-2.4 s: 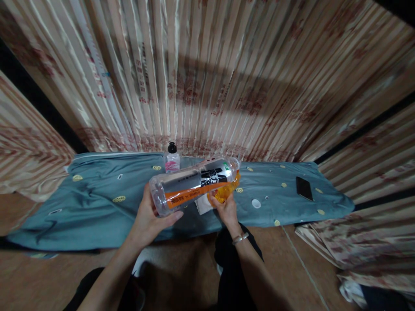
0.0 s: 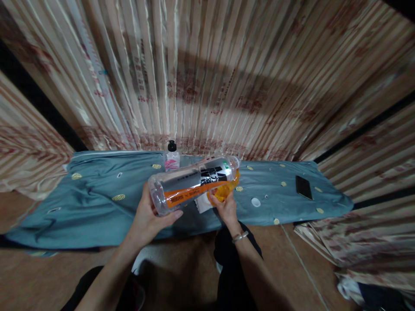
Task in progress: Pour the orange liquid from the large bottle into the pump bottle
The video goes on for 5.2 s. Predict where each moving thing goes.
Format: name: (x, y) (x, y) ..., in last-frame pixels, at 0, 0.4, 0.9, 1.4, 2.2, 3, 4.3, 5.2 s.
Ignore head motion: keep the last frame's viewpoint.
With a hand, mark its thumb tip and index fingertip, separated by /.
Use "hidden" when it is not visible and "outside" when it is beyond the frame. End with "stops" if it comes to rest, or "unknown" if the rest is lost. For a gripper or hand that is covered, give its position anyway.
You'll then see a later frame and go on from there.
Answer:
left hand: (183, 209)/(166, 182) (183, 210)/(165, 182) (183, 209)/(166, 182) (184, 209)/(166, 183) (184, 210)/(166, 183) (184, 211)/(165, 184) (187, 211)/(167, 185) (190, 215)/(165, 183)

